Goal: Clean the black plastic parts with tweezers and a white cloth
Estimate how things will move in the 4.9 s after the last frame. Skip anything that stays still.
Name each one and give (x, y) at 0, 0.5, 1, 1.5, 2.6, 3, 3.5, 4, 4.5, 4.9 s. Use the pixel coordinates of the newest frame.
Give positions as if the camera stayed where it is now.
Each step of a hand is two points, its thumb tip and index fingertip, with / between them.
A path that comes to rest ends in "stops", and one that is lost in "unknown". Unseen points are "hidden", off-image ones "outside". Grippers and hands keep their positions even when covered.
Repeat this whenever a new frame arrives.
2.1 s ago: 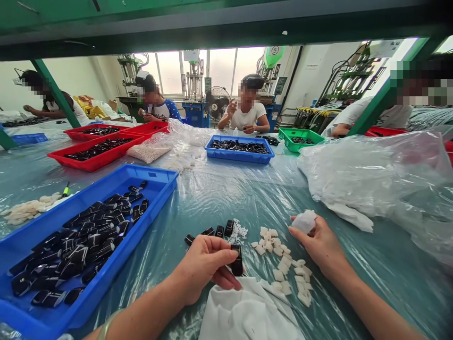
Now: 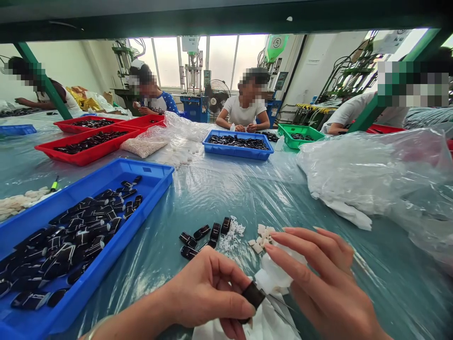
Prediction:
translucent white squeeze bottle: (277, 271) (278, 275) (279, 279) (279, 278) (280, 277) (281, 278) (296, 228) (315, 218) stops
black plastic shell: (253, 297) (252, 299) (252, 304) (253, 308) (254, 311) (253, 306) (250, 285) (245, 276) (244, 276) (240, 264)
left hand: (257, 312)/(258, 307) (256, 316)/(259, 310) (255, 321)/(260, 311) (259, 326)/(263, 313) (262, 329)/(263, 321) (261, 324)/(261, 314) (261, 306)/(258, 291) (252, 292)/(250, 279) (252, 288)/(251, 277) (248, 273)/(248, 268)
right hand: (293, 258)/(267, 253) (296, 253)/(269, 257) (288, 262)/(268, 263) (289, 268)/(268, 267) (290, 269)/(267, 265) (292, 264)/(269, 268) (283, 232)/(285, 216) (304, 211)/(304, 212) (315, 211)/(344, 192) (279, 273)/(283, 292)

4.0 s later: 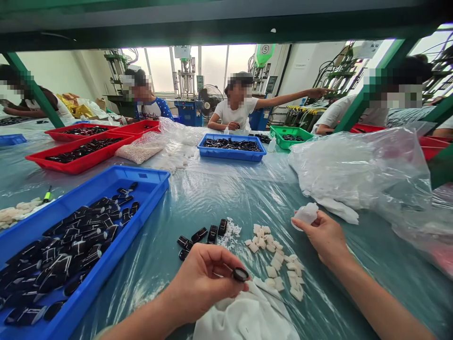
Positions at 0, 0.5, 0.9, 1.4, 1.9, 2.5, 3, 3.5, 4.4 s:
black plastic shell: (241, 275) (240, 274) (237, 264) (239, 267) (248, 278) (246, 278) (245, 279) (243, 278) (233, 258)
small white insert: hidden hidden hidden (260, 259) (252, 267) (247, 267) hidden hidden hidden
left hand: (247, 289)/(246, 277) (248, 285)/(247, 275) (244, 272)/(244, 267) (246, 273)/(247, 269) (260, 290)/(257, 286) (256, 290)/(255, 289) (251, 292)/(252, 293) (250, 289)/(251, 290) (230, 236)/(243, 258)
right hand: (296, 209)/(296, 210) (304, 209)/(330, 190) (274, 270)/(278, 288) (264, 259)/(265, 268) (258, 271)/(249, 274) (254, 274)/(241, 269) (252, 273)/(239, 273) (250, 272)/(238, 275) (246, 252)/(241, 263)

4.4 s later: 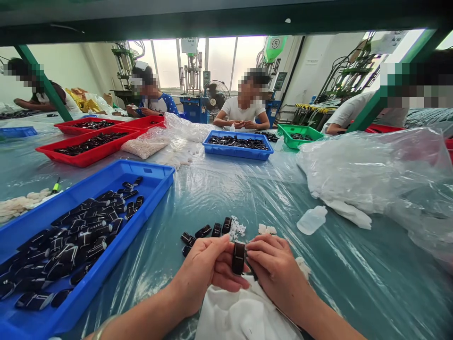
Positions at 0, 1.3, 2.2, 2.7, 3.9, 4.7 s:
black plastic shell: (239, 258) (252, 278) (249, 275) (248, 277) (107, 226) hidden
black plastic shell: (187, 251) (187, 251) (187, 251) (187, 251) (187, 251) (238, 257)
left hand: (235, 235)/(248, 258) (260, 279)/(258, 278) (259, 278)/(259, 281) (258, 279)/(257, 283) (109, 227)/(111, 227) (243, 252)/(243, 261)
right hand: (251, 252)/(245, 263) (258, 258)/(255, 261) (255, 268)/(249, 263) (253, 270)/(245, 268) unknown

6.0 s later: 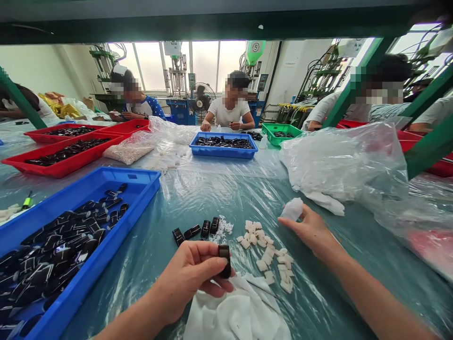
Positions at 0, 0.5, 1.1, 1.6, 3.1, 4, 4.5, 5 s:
translucent white squeeze bottle: (292, 211) (260, 240) (260, 252) (259, 255) (261, 261) stops
black plastic shell: (224, 261) (235, 278) (239, 289) (239, 291) (239, 295) (240, 299) (241, 299) (243, 303)
left hand: (233, 259)/(235, 268) (243, 286)/(249, 290) (246, 298)/(252, 306) (246, 301)/(252, 312) (243, 305)/(250, 316) (248, 307)/(253, 318) (247, 308)/(253, 322) (249, 311)/(253, 327)
right hand: (281, 206)/(286, 204) (272, 235)/(251, 220) (275, 241)/(247, 237) (275, 242)/(248, 241) (270, 247)/(249, 249) (268, 258)/(249, 253) (269, 256)/(249, 251) (268, 249)/(247, 249)

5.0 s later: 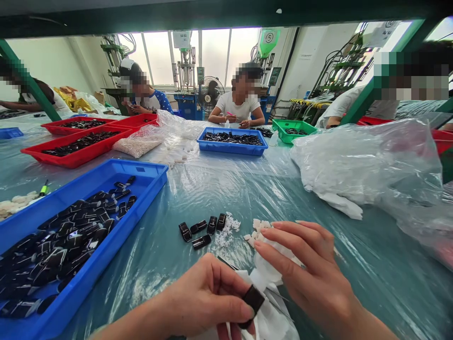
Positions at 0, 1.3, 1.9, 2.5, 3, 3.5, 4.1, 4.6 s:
translucent white squeeze bottle: (272, 263) (292, 211) (300, 211) stops
black plastic shell: (251, 303) (241, 275) (239, 268) (241, 274) (241, 276) (245, 281) (243, 284) (242, 283)
small white insert: hidden hidden hidden hidden (252, 243) (247, 265) (246, 270) hidden
left hand: (258, 313)/(262, 329) (251, 293)/(256, 284) (248, 282)/(251, 275) (248, 269)/(251, 286) (242, 259)/(252, 285) (256, 288)/(259, 297) (248, 291)/(254, 304) (244, 292)/(250, 307)
right hand: (280, 250)/(257, 248) (279, 216)/(282, 210) (288, 209)/(305, 197) (257, 240)/(252, 246) (257, 244)/(257, 253) (251, 264)/(248, 276) (250, 268)/(248, 291) (249, 273)/(245, 292)

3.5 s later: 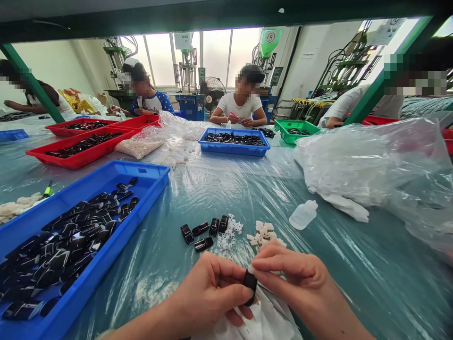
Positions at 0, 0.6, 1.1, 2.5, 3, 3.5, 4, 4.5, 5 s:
black plastic shell: (249, 286) (247, 289) (246, 289) (232, 258) (241, 275) (244, 279) stops
small white insert: hidden hidden hidden hidden (250, 256) (246, 262) (245, 265) hidden hidden
left hand: (261, 294)/(264, 303) (253, 296)/(259, 310) (248, 298)/(255, 313) (239, 252)/(241, 268) (252, 274)/(254, 288) (256, 281)/(256, 296) (256, 280)/(254, 297) (252, 278)/(251, 297) (250, 280)/(250, 297)
right hand: (255, 269)/(252, 281) (254, 273)/(253, 296) (253, 278)/(249, 297) (245, 242)/(242, 254) (251, 253)/(251, 258) (252, 270)/(246, 264) (250, 270)/(241, 265) (250, 270)/(241, 270) (248, 271)/(243, 278)

